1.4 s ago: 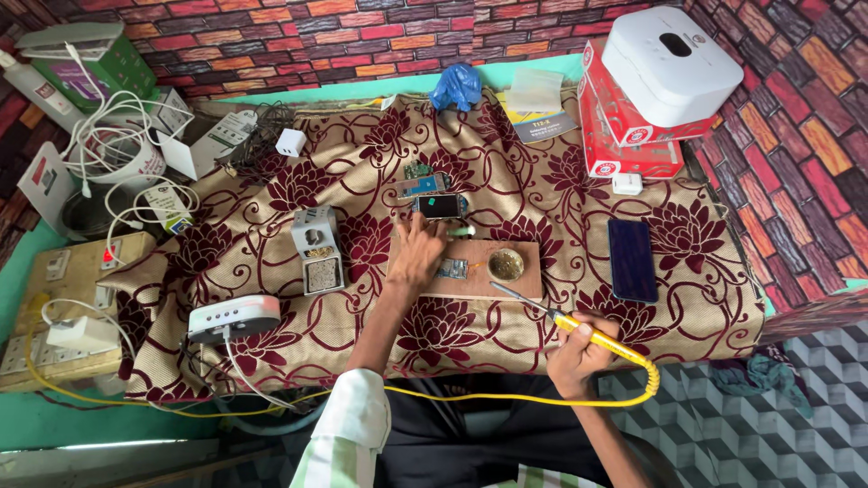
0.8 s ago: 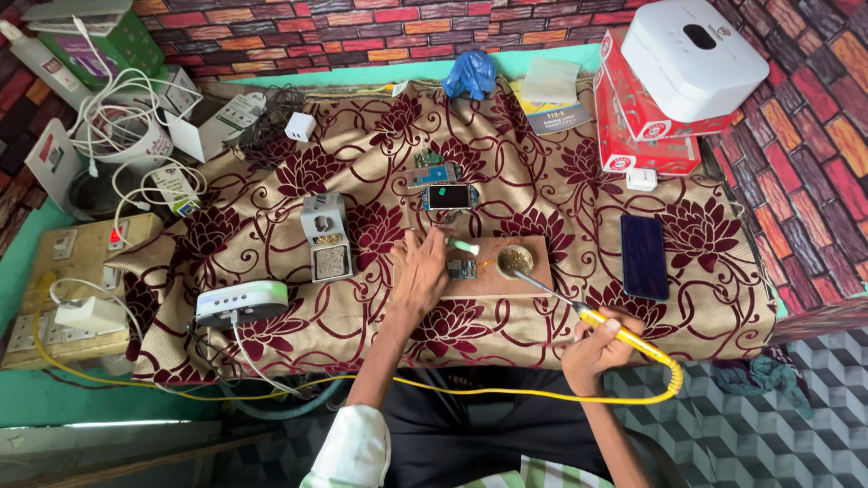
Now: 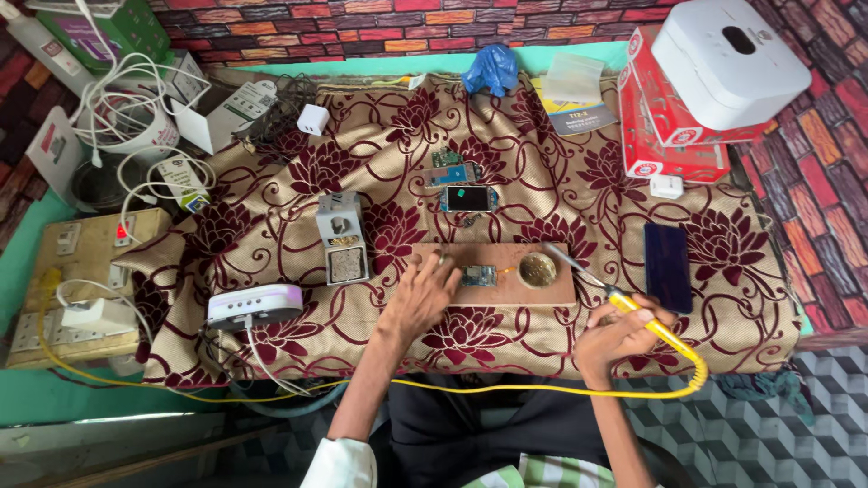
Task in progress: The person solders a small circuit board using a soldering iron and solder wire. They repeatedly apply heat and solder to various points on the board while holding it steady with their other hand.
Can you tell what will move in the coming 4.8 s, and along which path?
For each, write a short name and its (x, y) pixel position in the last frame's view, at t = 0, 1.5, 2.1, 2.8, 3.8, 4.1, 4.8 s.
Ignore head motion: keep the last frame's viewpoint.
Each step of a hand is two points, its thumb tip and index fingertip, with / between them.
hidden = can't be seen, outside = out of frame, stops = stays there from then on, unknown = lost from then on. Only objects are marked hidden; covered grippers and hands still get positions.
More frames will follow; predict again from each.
yellow soldering iron: (621, 301) (667, 327) (622, 310) (629, 313) (647, 318) (631, 304) (614, 286)
green and white screwdriver: (443, 258) hidden hidden hidden (440, 269) (442, 265) (428, 272)
left hand: (440, 289)/(447, 274) (450, 280)/(464, 256) (468, 294)/(469, 276) (457, 283)/(466, 261) (465, 296)/(476, 280) (431, 289)/(425, 271) (448, 317)/(430, 298)
right hand: (652, 313)/(638, 303) (704, 345)/(684, 327) (652, 324)/(631, 306) (657, 325)/(634, 310) (677, 331)/(654, 314) (661, 320)/(637, 304) (639, 297)/(624, 282)

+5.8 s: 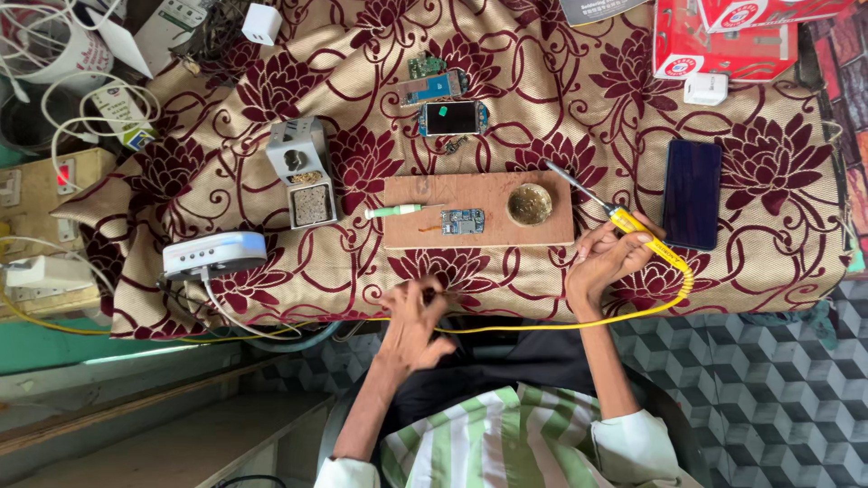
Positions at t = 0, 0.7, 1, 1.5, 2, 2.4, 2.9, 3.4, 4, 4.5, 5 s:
yellow soldering iron: (623, 220) (618, 222) (621, 220) (615, 222) (615, 219) (617, 224) (604, 234) (612, 233) (612, 237) (620, 237) (614, 239)
green and white screwdriver: (399, 210) (399, 210) (399, 210) (399, 210) (392, 199) (387, 229) (426, 208) (434, 225) (424, 234) (396, 238) (407, 240)
small blue circuit board: (462, 221) (462, 221) (462, 221) (462, 221) (462, 221) (462, 221) (462, 221) (454, 229) (444, 226) stops
left hand: (464, 352)/(448, 285) (477, 318)/(437, 269) (464, 384)/(465, 330) (451, 293)/(441, 273) (365, 222)/(373, 200) (382, 232)/(372, 229) (415, 214)/(424, 205) (430, 222)/(438, 224) (417, 236)/(430, 234) (390, 243)/(395, 230) (405, 236)/(409, 228)
right hand: (654, 239)/(634, 217) (649, 238)/(632, 219) (653, 239)/(634, 219) (642, 240)/(624, 220) (644, 237)/(625, 218) (646, 240)/(627, 219) (648, 241)/(616, 229) (651, 249)/(623, 229) (651, 252)/(622, 235) (654, 255)/(632, 231) (645, 262)/(630, 232)

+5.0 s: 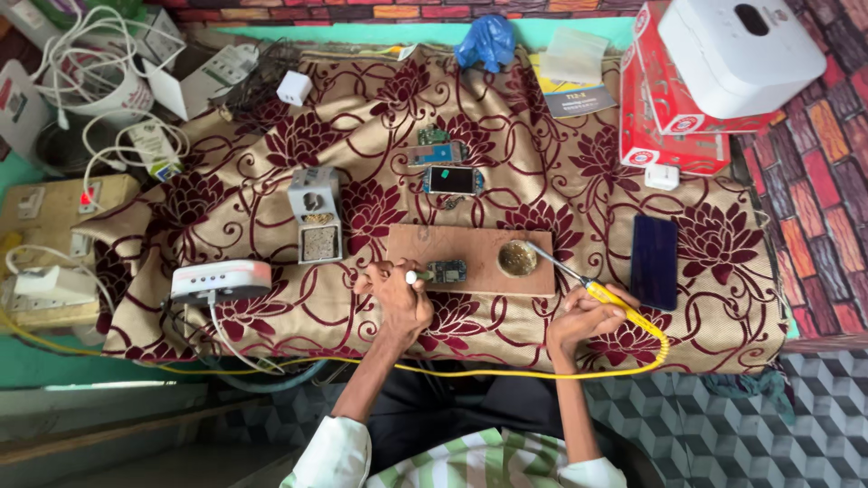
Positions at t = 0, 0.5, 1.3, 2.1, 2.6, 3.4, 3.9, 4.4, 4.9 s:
yellow soldering iron: (597, 290) (571, 303) (577, 294) (553, 300) (543, 297) (544, 292) (542, 290) (529, 276) (516, 248)
green and white screwdriver: (420, 277) (425, 283) (420, 276) (420, 268) (422, 263) (432, 273) (432, 270) (430, 265) (432, 259)
left hand: (417, 274)/(420, 268) (423, 280)/(423, 277) (419, 276)/(421, 271) (417, 268)/(419, 259) (418, 264)/(420, 256) (429, 269)/(431, 262) (429, 268)/(432, 263) (430, 265)/(432, 257) (430, 261)/(430, 253)
right hand: (623, 310)/(610, 285) (580, 315)/(583, 299) (594, 310)/(592, 290) (580, 303)/(564, 295) (569, 300)/(557, 294) (572, 290)/(557, 285) (568, 287)/(555, 285) (545, 269)/(536, 272) (501, 243)/(512, 245)

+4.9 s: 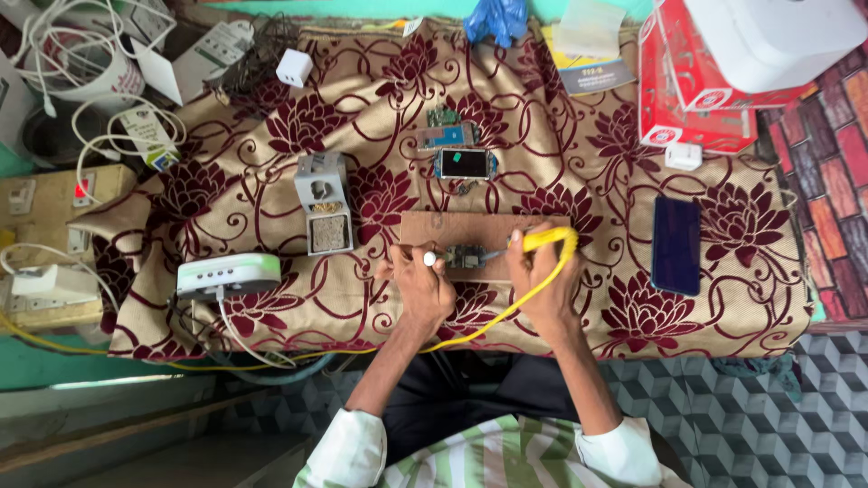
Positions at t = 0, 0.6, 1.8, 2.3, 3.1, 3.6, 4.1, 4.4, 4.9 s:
yellow soldering iron: (529, 243) (546, 248) (551, 275) (554, 274) (558, 266) (551, 263) (560, 259) (557, 264) (562, 267)
green and white screwdriver: (439, 256) (432, 259) (431, 242) (434, 243) (434, 238) (431, 240) (443, 244) stops
left hand: (438, 258)/(438, 250) (429, 257)/(431, 251) (422, 246)/(424, 246) (425, 242)/(428, 243) (427, 244)/(426, 241) (428, 243)/(421, 238) (439, 248)/(423, 236) (446, 258)/(439, 246) (442, 252)/(439, 247)
right hand: (513, 238)/(524, 240) (531, 237)/(537, 249) (565, 271)/(558, 273) (573, 269)/(566, 273) (575, 260)/(564, 269) (559, 255)/(554, 266) (579, 252)/(574, 258) (572, 264)/(572, 268) (576, 260)/(570, 267)

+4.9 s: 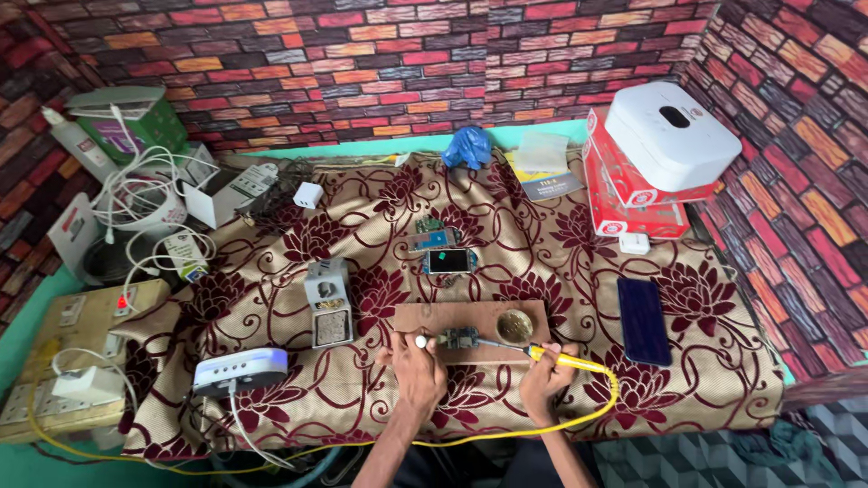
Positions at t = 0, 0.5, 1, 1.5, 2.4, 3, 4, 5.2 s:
yellow soldering iron: (542, 354) (542, 352) (542, 354) (537, 354) (542, 357) (545, 355) (539, 359) (531, 332)
right hand: (554, 347)/(550, 354) (552, 346)/(550, 353) (555, 346)/(552, 353) (547, 345)/(546, 356) (554, 346)/(552, 357) (559, 347)/(555, 353) (552, 348)/(549, 357) (540, 318)/(540, 331)

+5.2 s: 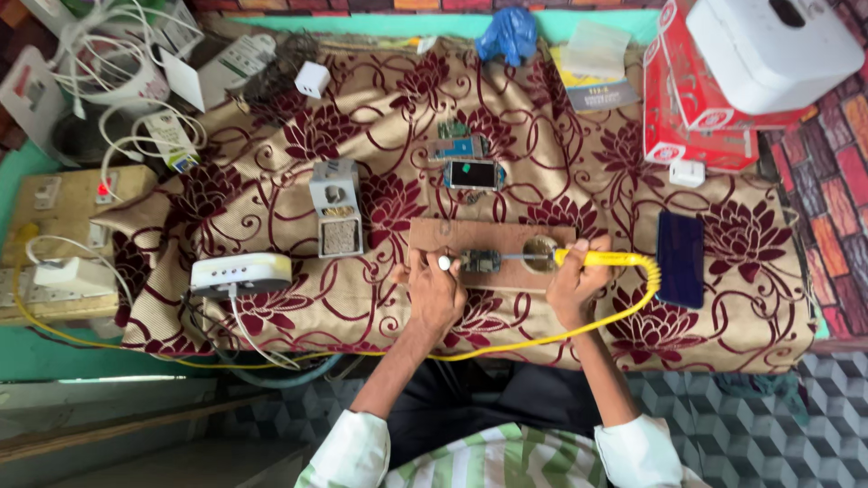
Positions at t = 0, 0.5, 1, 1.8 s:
yellow soldering iron: (567, 256) (564, 262) (562, 256) (552, 234)
right hand: (581, 242)/(578, 256) (569, 246)/(570, 261) (566, 240)/(568, 257) (535, 225)/(550, 242)

